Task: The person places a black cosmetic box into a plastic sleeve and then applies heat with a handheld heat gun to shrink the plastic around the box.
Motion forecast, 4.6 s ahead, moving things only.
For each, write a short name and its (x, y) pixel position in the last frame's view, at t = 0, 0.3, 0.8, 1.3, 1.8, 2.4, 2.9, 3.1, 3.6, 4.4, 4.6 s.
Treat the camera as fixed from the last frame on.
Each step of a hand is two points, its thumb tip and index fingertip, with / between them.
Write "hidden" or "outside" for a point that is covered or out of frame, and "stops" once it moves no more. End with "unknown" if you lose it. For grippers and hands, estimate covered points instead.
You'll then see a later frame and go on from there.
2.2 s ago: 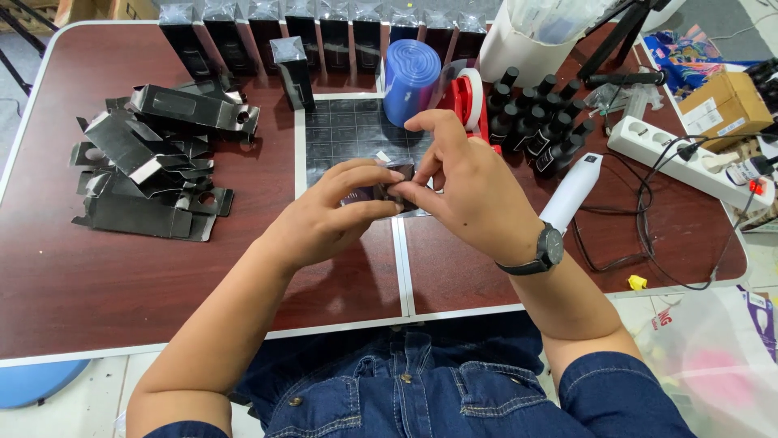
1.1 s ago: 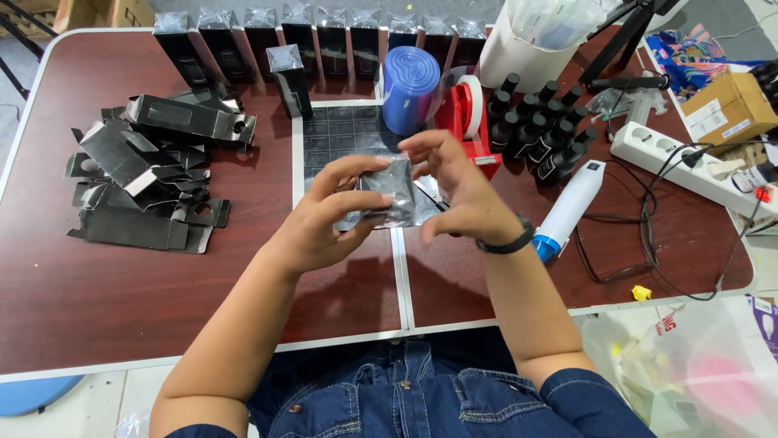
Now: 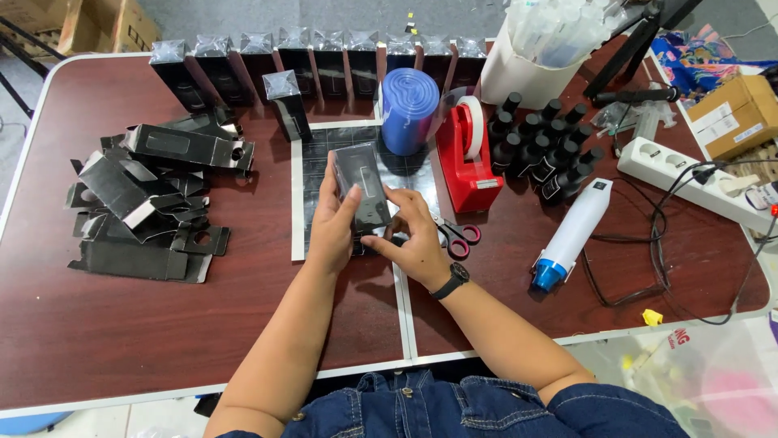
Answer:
black cosmetic box in clear plastic sleeve: (362, 189) (362, 191) (366, 195) (401, 188) (404, 191) (381, 196) (370, 194) (371, 194) (354, 191) stops
left hand: (354, 190)/(330, 156) (345, 189)/(349, 169) (345, 190)/(341, 167) (378, 206)/(366, 177) (392, 219)/(384, 195) (378, 197)/(367, 182) (358, 185)/(355, 175) (364, 191)/(340, 170) (347, 180)/(335, 165) (360, 193)/(349, 173) (361, 196)/(348, 175)
right hand: (364, 238)/(386, 188) (363, 238)/(382, 179) (357, 252)/(381, 185) (447, 189)/(431, 165) (413, 197)/(425, 173) (387, 211)/(398, 177) (378, 216)/(391, 186) (368, 225)/(394, 190) (370, 224)/(377, 184) (364, 238)/(380, 186) (364, 236)/(375, 185)

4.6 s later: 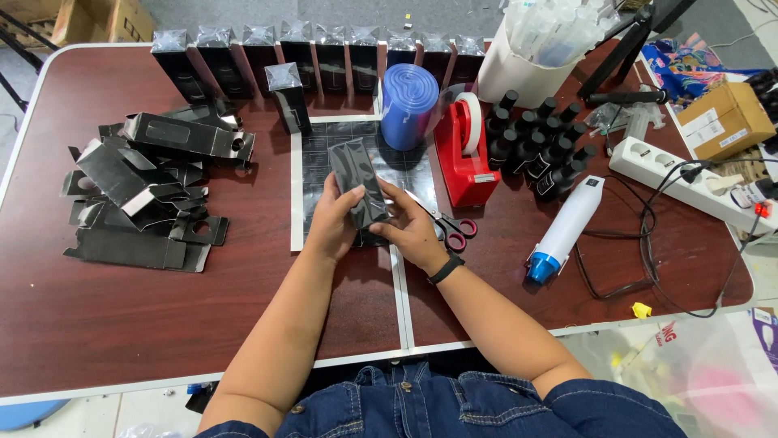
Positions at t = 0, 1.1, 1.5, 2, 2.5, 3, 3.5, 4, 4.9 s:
black cosmetic box in clear plastic sleeve: (359, 184) (353, 201) (354, 200) (357, 195) (360, 191) (364, 190) (363, 191) (339, 183) (344, 200)
white heat gun with blue nozzle: (566, 227) (566, 227) (566, 227) (566, 227) (566, 227) (566, 227) (566, 227) (566, 227) (584, 233)
left hand: (361, 187)/(349, 167) (344, 174)/(340, 168) (342, 175)/(334, 161) (341, 175)/(330, 160) (367, 181)/(342, 174) (369, 173)/(351, 170) (381, 184)/(347, 174) (325, 165)/(317, 174) (313, 171)/(359, 181)
right hand: (365, 225)/(376, 175) (367, 236)/(374, 194) (366, 235)/(376, 192) (364, 229)/(377, 186) (360, 233)/(380, 180) (360, 228)/(383, 178) (359, 229)/(380, 179) (497, 181)/(523, 165) (580, 231)/(575, 225)

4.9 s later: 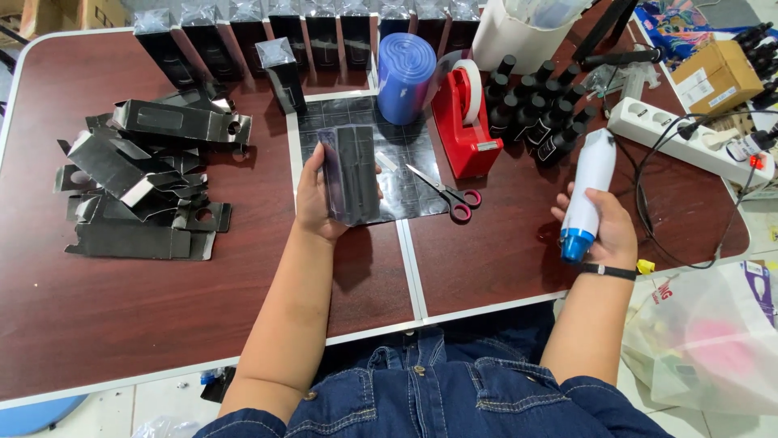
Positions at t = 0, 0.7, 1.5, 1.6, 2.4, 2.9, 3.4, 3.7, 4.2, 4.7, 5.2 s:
black cosmetic box in clear plastic sleeve: (350, 175) (342, 165) (323, 192) (323, 192) (324, 186) (329, 188) (320, 188) (323, 188) (324, 191) (328, 194) (334, 195)
white heat gun with blue nozzle: (588, 192) (564, 169) (624, 124) (611, 137) (572, 185) (563, 189) (538, 188) (525, 189) (514, 169) (505, 156) (504, 140)
left hand: (317, 147)/(364, 155) (324, 139)/(346, 137) (306, 166)/(327, 166) (304, 165)/(327, 166) (306, 159)/(320, 162) (312, 161)/(324, 164) (296, 158)/(326, 164) (302, 160)/(321, 162) (303, 163)/(314, 168) (309, 166)/(320, 174) (315, 168)/(324, 177)
right hand: (584, 192)/(577, 187) (571, 177)/(551, 160) (620, 135)/(573, 140) (630, 138)/(579, 135) (642, 151)/(589, 149) (627, 157)/(581, 159) (565, 158)/(539, 162) (556, 167)/(541, 173) (556, 155)/(524, 163) (544, 144)/(526, 151) (542, 130)/(529, 137)

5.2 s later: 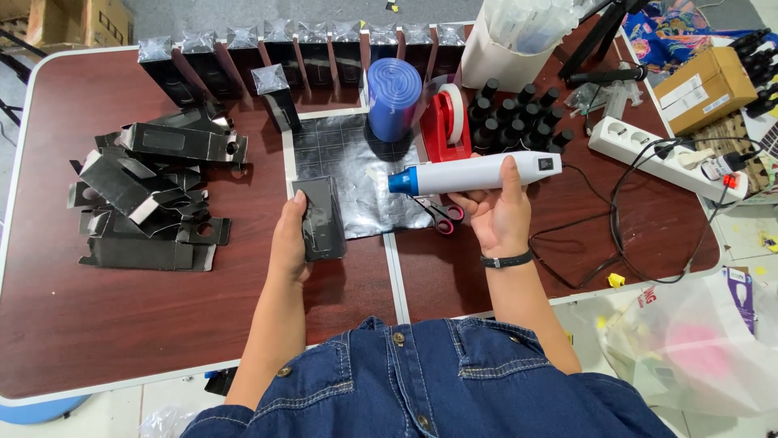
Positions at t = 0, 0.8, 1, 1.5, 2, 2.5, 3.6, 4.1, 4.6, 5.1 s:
black cosmetic box in clear plastic sleeve: (320, 219) (322, 219) (322, 220) (323, 219) (323, 220) (320, 217) (316, 207) (314, 202) (314, 200) (319, 204)
white heat gun with blue nozzle: (475, 174) (473, 165) (473, 163) (471, 171) (467, 159) (467, 181) (468, 178) (473, 205) (472, 207) (483, 174)
left hand: (301, 196)/(311, 201) (302, 195)/(314, 200) (302, 196)/(314, 199) (303, 197)/(314, 199) (304, 194)/(318, 198) (301, 191)/(314, 195) (297, 184)/(314, 185) (292, 180)/(310, 180) (292, 177)/(312, 176) (297, 181)/(318, 184)
right hand: (513, 162)/(504, 165) (511, 155)/(501, 156) (510, 153)/(502, 154) (509, 162)/(499, 162) (504, 150)/(498, 147) (502, 170)/(495, 167) (512, 167)/(492, 165) (517, 193)/(493, 190) (512, 198)/(493, 193) (516, 168)/(514, 159)

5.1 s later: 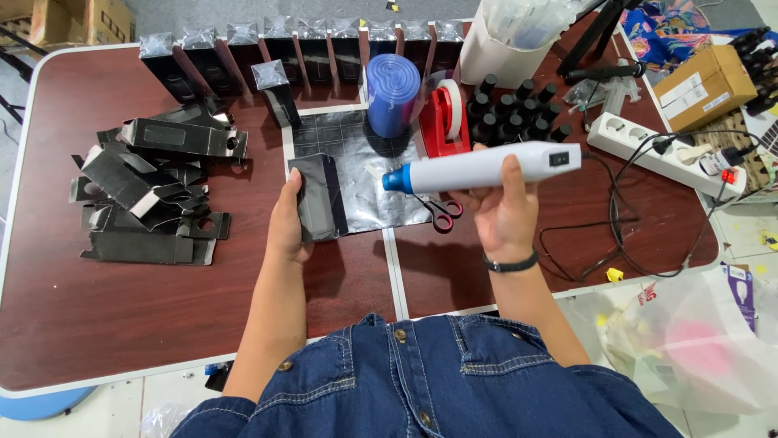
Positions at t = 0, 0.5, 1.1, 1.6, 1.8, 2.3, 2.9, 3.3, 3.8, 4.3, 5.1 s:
white heat gun with blue nozzle: (481, 168) (468, 133) (466, 197) (490, 184) (477, 181) (474, 155) (471, 143) (467, 149) stops
left hand: (297, 175)/(318, 178) (304, 174)/(322, 179) (287, 165)/(323, 166) (294, 177)/(305, 182) (290, 177)/(302, 181) (287, 177)/(302, 179) (293, 178)/(308, 181) (297, 177)/(311, 182) (295, 172)/(308, 174) stops
right hand: (514, 161)/(512, 153) (498, 123)/(499, 118) (491, 185)/(486, 178) (522, 176)/(522, 169) (515, 172)/(508, 165) (508, 146)/(507, 143) (507, 132)/(503, 127) (505, 139)/(501, 133) (502, 137)/(501, 135) stops

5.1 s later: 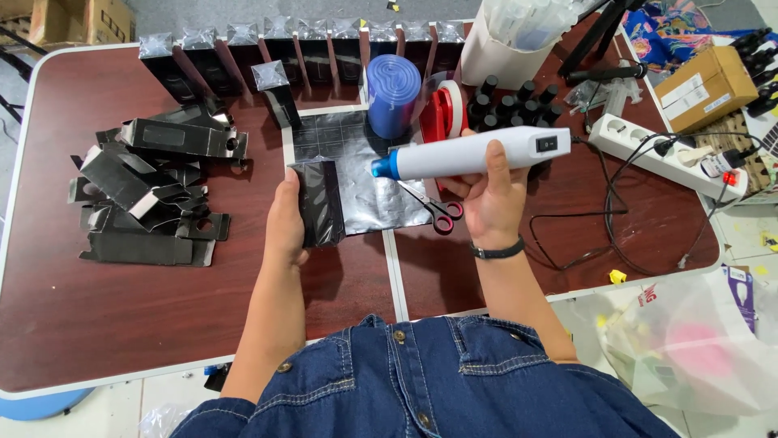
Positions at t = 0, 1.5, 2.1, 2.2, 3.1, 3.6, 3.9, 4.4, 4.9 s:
black cosmetic box in clear plastic sleeve: (317, 203) (309, 191) (307, 191) (307, 190) (318, 198) (307, 193) (305, 192) (299, 200) (306, 202)
white heat gun with blue nozzle: (472, 153) (463, 164) (460, 183) (463, 189) (480, 128) (477, 186) (493, 182) (476, 166) (465, 146)
left hand: (292, 172)/(304, 177) (273, 165)/(281, 163) (270, 168)/(280, 162) (271, 168)/(280, 163) (288, 166)/(299, 167) (272, 163)/(301, 164) (261, 168)/(316, 174) (269, 170)/(280, 175) (279, 172)/(292, 187)
right hand: (500, 145)/(503, 140) (493, 153)/(488, 142) (489, 170)/(486, 161) (493, 176)/(489, 166) (507, 116)/(513, 109) (506, 171)/(500, 162) (525, 171)/(520, 165) (510, 150)/(506, 147) (497, 133)/(499, 132)

